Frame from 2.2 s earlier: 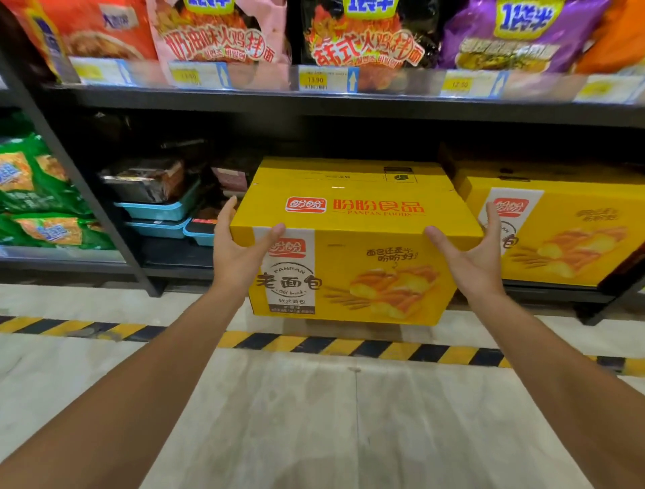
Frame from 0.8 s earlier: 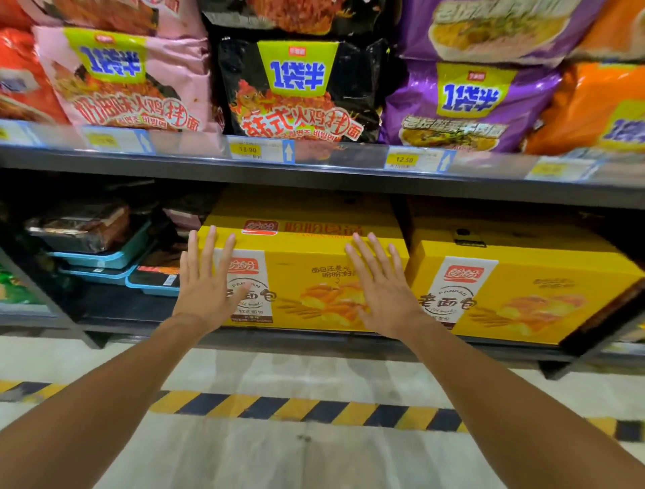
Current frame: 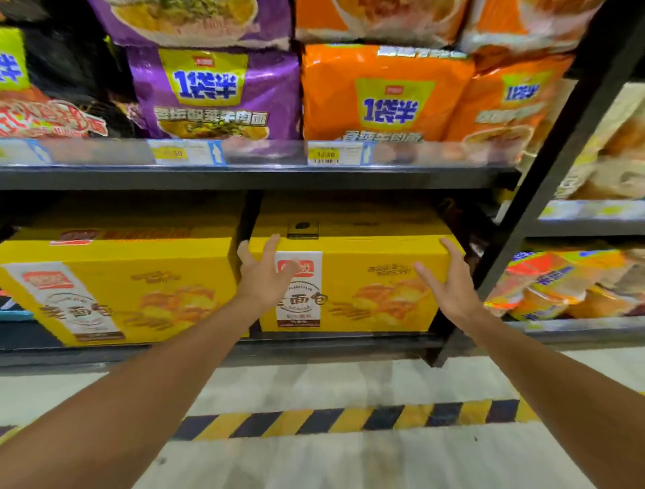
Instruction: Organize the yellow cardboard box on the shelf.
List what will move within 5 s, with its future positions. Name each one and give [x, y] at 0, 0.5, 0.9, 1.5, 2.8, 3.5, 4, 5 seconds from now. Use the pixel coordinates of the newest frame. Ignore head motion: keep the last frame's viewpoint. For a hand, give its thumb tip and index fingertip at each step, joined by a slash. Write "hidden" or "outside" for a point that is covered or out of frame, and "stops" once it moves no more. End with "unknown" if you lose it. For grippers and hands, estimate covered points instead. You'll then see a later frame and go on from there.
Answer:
yellow cardboard bread box: [353, 267] [354, 284] [354, 358] outside outside outside outside outside
left hand: [294, 258]/[274, 231] [285, 289]/[269, 252] [252, 383]/[232, 334] outside/[119, 486] outside outside outside outside
right hand: [417, 264]/[440, 240] [431, 281]/[451, 258] [466, 385]/[493, 346] outside outside outside outside outside

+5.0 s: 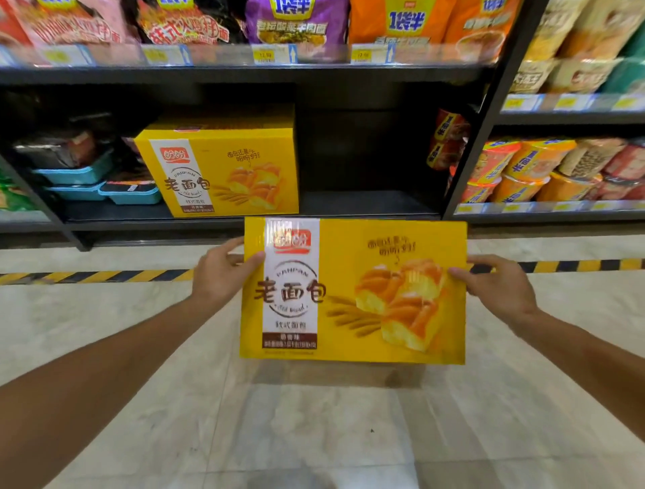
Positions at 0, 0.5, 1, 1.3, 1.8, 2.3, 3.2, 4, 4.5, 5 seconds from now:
yellow cardboard bread box: [354, 290] [350, 263] [349, 274] [348, 292] [345, 269] [345, 263] [351, 304] [331, 287] [316, 293] [314, 281]
left hand: [264, 252]/[250, 239] [284, 272]/[260, 245] [277, 314]/[267, 259] [268, 260]/[253, 249] [283, 251]/[258, 227] [283, 255]/[260, 225] [282, 291]/[272, 283] [270, 257]/[212, 256] [311, 268]/[249, 295] [291, 275]/[236, 269]
right hand: [446, 267]/[461, 260] [424, 272]/[426, 277] [425, 320]/[427, 284] [428, 265]/[448, 266] [421, 262]/[441, 226] [420, 254]/[432, 238] [420, 295]/[423, 295] [390, 322]/[418, 290] [409, 348]/[401, 313] [389, 257]/[400, 255]

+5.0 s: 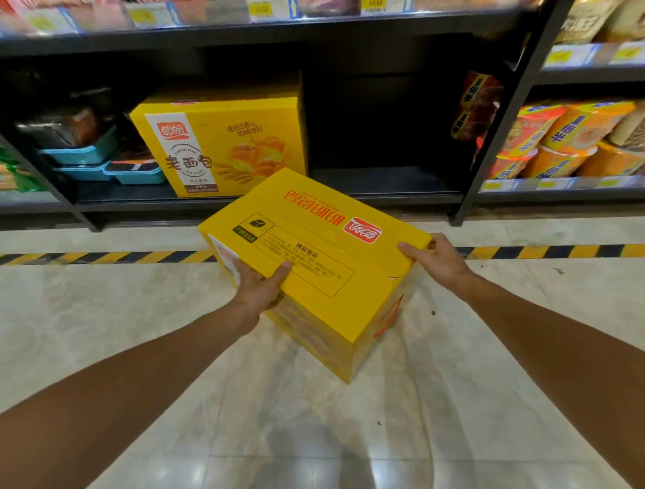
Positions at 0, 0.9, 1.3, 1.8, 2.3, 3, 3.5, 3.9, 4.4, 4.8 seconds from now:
yellow cardboard bread box: [317, 267] [313, 282] [300, 260] [294, 260] [307, 269] [337, 270] [332, 274] [336, 290] [343, 295] [349, 287]
left hand: [292, 261]/[237, 253] [278, 340]/[256, 268] [210, 215]/[216, 202] [199, 215]/[208, 201] [228, 258]/[214, 229] [266, 254]/[270, 245] [299, 307]/[301, 275] [336, 331]/[352, 301] [255, 271]/[244, 255] [287, 321]/[273, 286]
right hand: [401, 242]/[414, 239] [380, 283]/[400, 279] [380, 228]/[384, 200] [374, 227]/[379, 200] [392, 254]/[395, 228] [332, 300]/[347, 260] [403, 339]/[380, 301] [452, 277]/[425, 255] [310, 395]/[323, 302] [418, 342]/[400, 280]

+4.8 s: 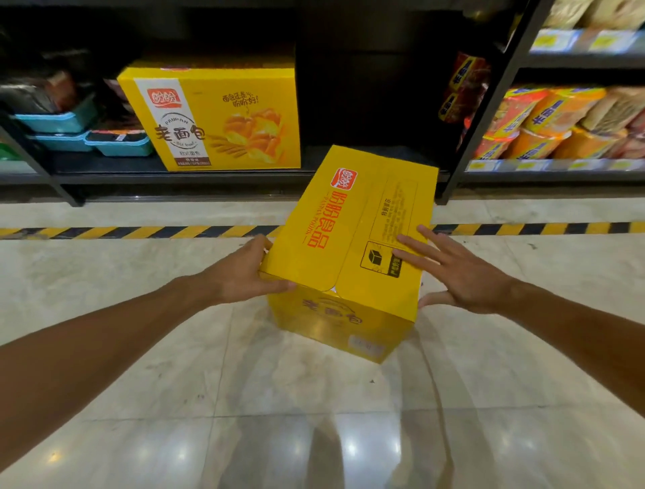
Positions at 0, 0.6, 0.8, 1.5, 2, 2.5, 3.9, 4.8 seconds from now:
yellow cardboard bread box: [351, 252] [357, 257] [360, 248] [377, 203] [377, 194] [368, 237] [336, 240] [355, 230]
left hand: [293, 284]/[277, 253] [306, 300]/[292, 245] [306, 234]/[287, 200] [316, 172]/[296, 137] [316, 161]/[300, 136] [305, 222]/[285, 190] [332, 278]/[284, 293] [297, 219]/[266, 203]
right hand: [414, 300]/[398, 246] [400, 321]/[414, 256] [428, 248]/[451, 202] [436, 182]/[476, 139] [437, 170]/[475, 131] [420, 232]/[468, 176] [397, 192]/[420, 167] [433, 230]/[452, 215]

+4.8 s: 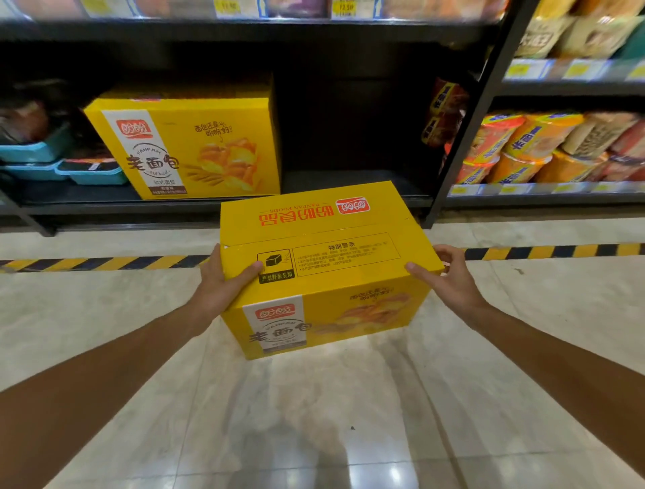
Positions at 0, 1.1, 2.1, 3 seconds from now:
yellow cardboard bread box: [328, 267] [334, 274] [369, 145] [368, 130]
left hand: [263, 259]/[234, 240] [268, 299]/[244, 240] [312, 149]/[283, 113] [339, 158]/[336, 105]
right hand: [410, 266]/[430, 248] [409, 287]/[424, 237] [431, 149]/[444, 118] [396, 168]/[418, 106]

